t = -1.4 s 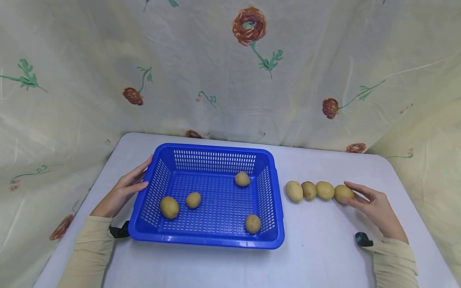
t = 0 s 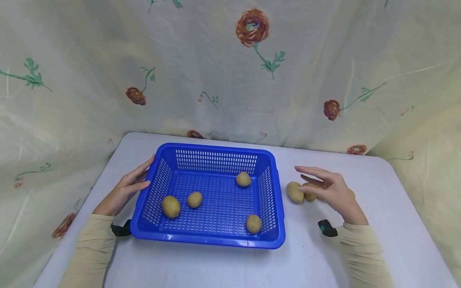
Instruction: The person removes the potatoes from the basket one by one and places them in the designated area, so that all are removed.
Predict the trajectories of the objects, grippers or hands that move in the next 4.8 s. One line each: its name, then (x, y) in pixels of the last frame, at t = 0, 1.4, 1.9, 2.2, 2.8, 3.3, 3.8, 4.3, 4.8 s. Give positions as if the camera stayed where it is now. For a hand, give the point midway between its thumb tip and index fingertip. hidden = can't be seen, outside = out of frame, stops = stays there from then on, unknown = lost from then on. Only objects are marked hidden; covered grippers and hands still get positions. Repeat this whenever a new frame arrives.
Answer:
large oval yellow potato: (171, 206) (171, 206) (171, 206) (171, 206) (171, 206) (171, 207) (171, 206) (171, 184) (183, 173)
right hand: (300, 176) (245, 177) (218, 185) (203, 192) (185, 200) (178, 205) (177, 202) (180, 181) (192, 170)

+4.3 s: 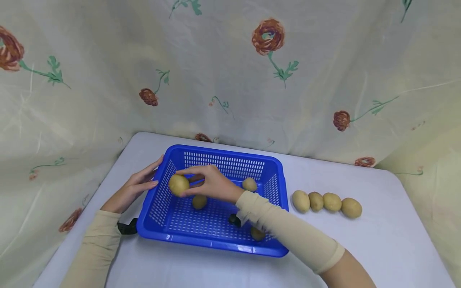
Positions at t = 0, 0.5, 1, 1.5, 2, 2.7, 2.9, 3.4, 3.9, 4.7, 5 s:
large oval yellow potato: (179, 186) (191, 174) (202, 171) (214, 172) (225, 169) (249, 170) (256, 171) (270, 174) (291, 179) (301, 202) (303, 213)
right hand: (188, 182) (200, 173) (211, 169) (221, 169) (233, 167) (256, 168) (262, 169) (277, 172) (296, 177) (305, 198) (307, 208)

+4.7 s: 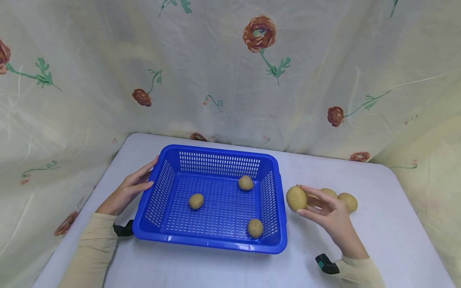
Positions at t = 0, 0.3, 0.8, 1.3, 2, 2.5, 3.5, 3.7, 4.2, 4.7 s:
large oval yellow potato: (297, 198) (299, 209) (300, 216) (294, 216) (297, 216) (299, 217) stops
right hand: (300, 194) (303, 204) (302, 212) (306, 212) (299, 211) (301, 209) (305, 210) (305, 210) (312, 204) (319, 191)

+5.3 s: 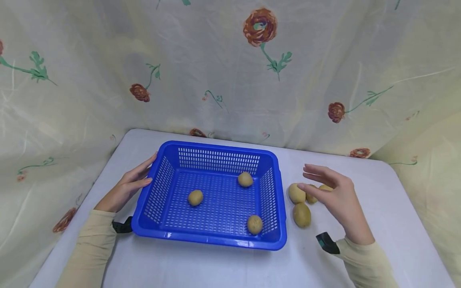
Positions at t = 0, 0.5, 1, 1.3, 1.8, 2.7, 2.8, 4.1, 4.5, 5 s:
small yellow potato: (195, 198) (195, 198) (195, 198) (195, 198) (195, 198) (195, 198) (195, 198) (195, 198) (196, 194) (195, 186)
right hand: (301, 172) (278, 168) (254, 170) (243, 170) (225, 177) (206, 185) (205, 186) (200, 195) (200, 192) (201, 184)

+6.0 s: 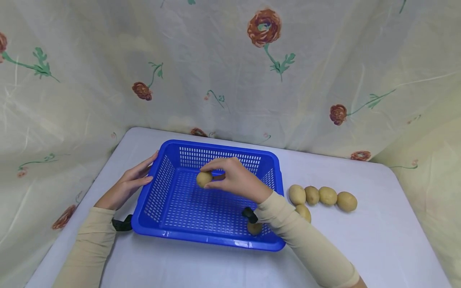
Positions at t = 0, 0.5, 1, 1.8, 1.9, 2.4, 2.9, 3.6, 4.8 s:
small yellow potato: (204, 180) (211, 178) (224, 175) (252, 173) (256, 174) (277, 176) (296, 184) (313, 197) (319, 211)
right hand: (209, 178) (216, 178) (228, 176) (256, 174) (262, 174) (282, 176) (299, 182) (313, 194) (317, 206)

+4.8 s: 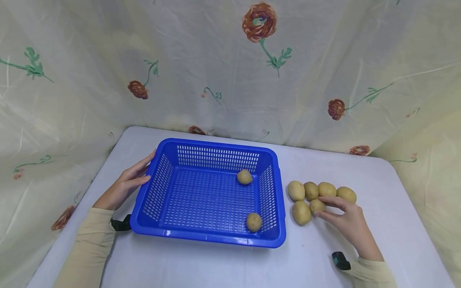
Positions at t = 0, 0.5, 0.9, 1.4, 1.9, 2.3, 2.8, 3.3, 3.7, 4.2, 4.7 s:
right hand: (316, 202) (315, 203) (315, 203) (317, 202) (322, 195) (317, 186) (304, 174) (283, 169) (267, 169) (251, 169) (244, 169)

